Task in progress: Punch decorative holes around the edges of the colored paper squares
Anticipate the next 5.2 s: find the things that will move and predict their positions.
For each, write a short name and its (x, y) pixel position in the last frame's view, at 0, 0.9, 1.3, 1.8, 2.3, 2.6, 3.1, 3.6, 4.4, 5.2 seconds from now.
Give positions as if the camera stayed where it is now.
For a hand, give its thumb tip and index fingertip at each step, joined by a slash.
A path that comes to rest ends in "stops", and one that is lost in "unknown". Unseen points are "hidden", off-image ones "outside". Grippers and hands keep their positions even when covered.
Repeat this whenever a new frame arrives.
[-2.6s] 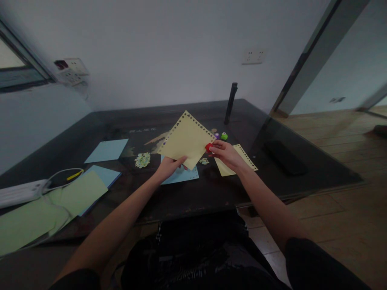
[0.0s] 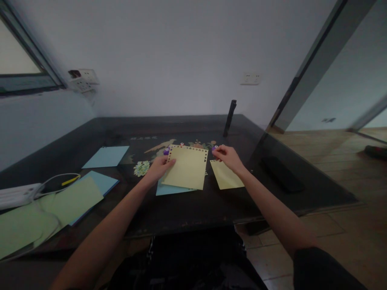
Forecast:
yellow punched paper square: (187, 168) (189, 169) (190, 171) (185, 181) (179, 185) (180, 184) (180, 183) (183, 175) (241, 156) (228, 158)
left hand: (176, 161)/(177, 163) (179, 163)/(179, 165) (179, 163)/(179, 166) (186, 169)/(186, 171) (190, 176)/(189, 177) (190, 175)/(189, 177) (189, 178)/(188, 179) (187, 173)/(187, 174) (200, 172)/(200, 173) (207, 166)/(209, 169)
right hand: (213, 152)/(215, 155) (206, 163)/(209, 164) (206, 165)/(208, 167) (194, 170)/(196, 172) (191, 173)/(193, 175) (191, 174)/(193, 176) (192, 176)/(194, 177) (195, 170)/(198, 172) (256, 153)/(256, 156) (242, 161)/(242, 163)

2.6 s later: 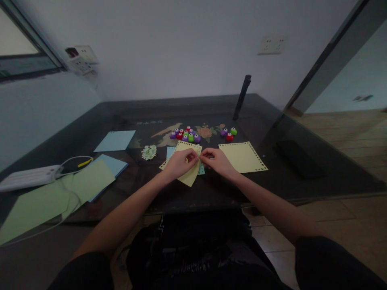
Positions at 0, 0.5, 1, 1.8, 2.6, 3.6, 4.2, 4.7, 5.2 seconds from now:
yellow punched paper square: (187, 168) (187, 166) (191, 158) (262, 136) (251, 137) (249, 140) (252, 156) (248, 157) (246, 157)
left hand: (197, 159)/(196, 160) (196, 161)/(195, 163) (195, 157)/(195, 158) (208, 155)/(208, 157) (216, 149)/(218, 152) (220, 144)/(216, 148) (228, 155)/(226, 140) (225, 156)/(226, 146) (224, 155)/(225, 150)
right hand: (199, 158)/(201, 160) (200, 159)/(202, 161) (203, 153)/(206, 156) (275, 134)/(275, 137) (256, 143)/(256, 146) (258, 147)/(259, 146) (263, 157)/(262, 153) (260, 159)/(258, 156) (260, 159)/(258, 157)

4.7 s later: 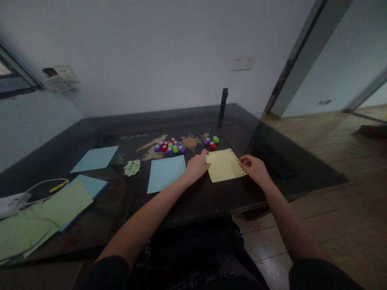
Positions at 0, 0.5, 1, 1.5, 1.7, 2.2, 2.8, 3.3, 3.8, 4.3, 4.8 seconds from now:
yellow punched paper square: (224, 165) (223, 165) (217, 167) stops
blue punched paper square: (166, 172) (166, 172) (166, 172) (166, 172) (166, 172) (164, 175) (164, 170) (171, 145) (169, 144) (195, 132) (201, 130)
left hand: (208, 164)/(208, 155) (208, 164)/(208, 158) (177, 157)/(179, 156) (169, 166)/(167, 158) (169, 167)/(167, 158) (168, 166)/(165, 158) (163, 157)/(161, 153) (164, 155)/(166, 159) (163, 154)/(165, 159) (163, 148)/(165, 147) (174, 148)/(174, 143)
right hand: (240, 164)/(239, 162) (240, 164)/(239, 163) (226, 156)/(224, 157) (180, 162)/(181, 156) (180, 163)/(181, 157) (181, 161)/(181, 156) (179, 168)/(180, 167) (186, 149)/(186, 148) (185, 153)/(186, 153) (205, 145)/(207, 147) (208, 144)/(208, 145)

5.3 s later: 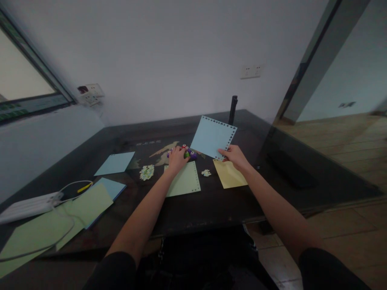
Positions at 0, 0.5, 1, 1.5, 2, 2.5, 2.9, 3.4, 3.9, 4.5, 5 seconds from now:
blue punched paper square: (213, 138) (213, 137) (211, 136) (209, 136) (203, 139) (206, 139) stops
green craft punch: (186, 155) (185, 150) (202, 162) stops
left hand: (189, 157)/(187, 151) (190, 152)/(188, 146) (200, 159)/(201, 156) (205, 163)/(206, 159) (204, 162)/(203, 159) (205, 162)/(204, 161) (206, 163)/(206, 162) stops
right hand: (218, 151)/(218, 151) (217, 154)/(217, 151) (212, 153)/(214, 150) (210, 154)/(212, 152) (208, 157)/(209, 155) (207, 159)/(209, 158) stops

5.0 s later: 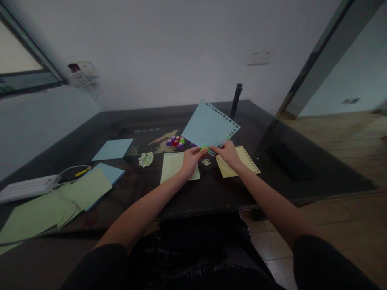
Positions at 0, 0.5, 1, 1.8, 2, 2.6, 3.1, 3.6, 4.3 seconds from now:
blue punched paper square: (210, 126) (209, 128) (209, 128) (211, 126) (213, 124) (216, 122) (218, 121) (234, 111) (260, 123)
green craft punch: (204, 149) (205, 150) (204, 149) (207, 151) (207, 151) (205, 156) (201, 152) (204, 151) (214, 141)
left hand: (209, 149)/(208, 150) (209, 149)/(209, 150) (208, 150)/(208, 150) (210, 152)/(210, 151) (209, 153)/(211, 150) (204, 163)/(211, 152) (202, 159)/(205, 145) (206, 151)/(206, 148) (216, 143)/(216, 141)
right hand: (209, 147)/(212, 149) (209, 148)/(212, 148) (209, 148)/(211, 148) (211, 146)/(213, 149) (211, 145)/(214, 147) (214, 141)/(215, 143) (216, 140)/(216, 141) (230, 130)/(231, 129) (258, 138)/(257, 138)

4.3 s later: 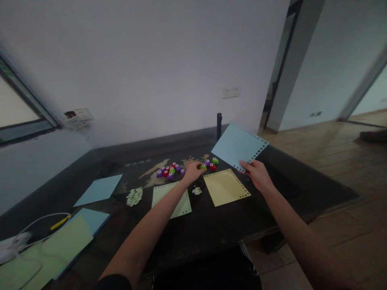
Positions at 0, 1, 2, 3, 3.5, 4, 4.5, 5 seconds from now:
blue punched paper square: (239, 147) (227, 158) (226, 183) (226, 187) stops
left hand: (205, 169)/(205, 167) (205, 158)/(206, 159) (210, 186)/(209, 178) (211, 191)/(212, 185) (211, 191)/(212, 187) (199, 185)/(202, 182) (166, 189)/(168, 183) (168, 193)/(168, 184)
right hand: (239, 162)/(240, 161) (236, 168)/(235, 166) (237, 178)/(234, 168) (238, 184)/(234, 179) (239, 184)/(235, 180) (235, 180)/(233, 177) (185, 185)/(183, 181) (183, 186)/(182, 180)

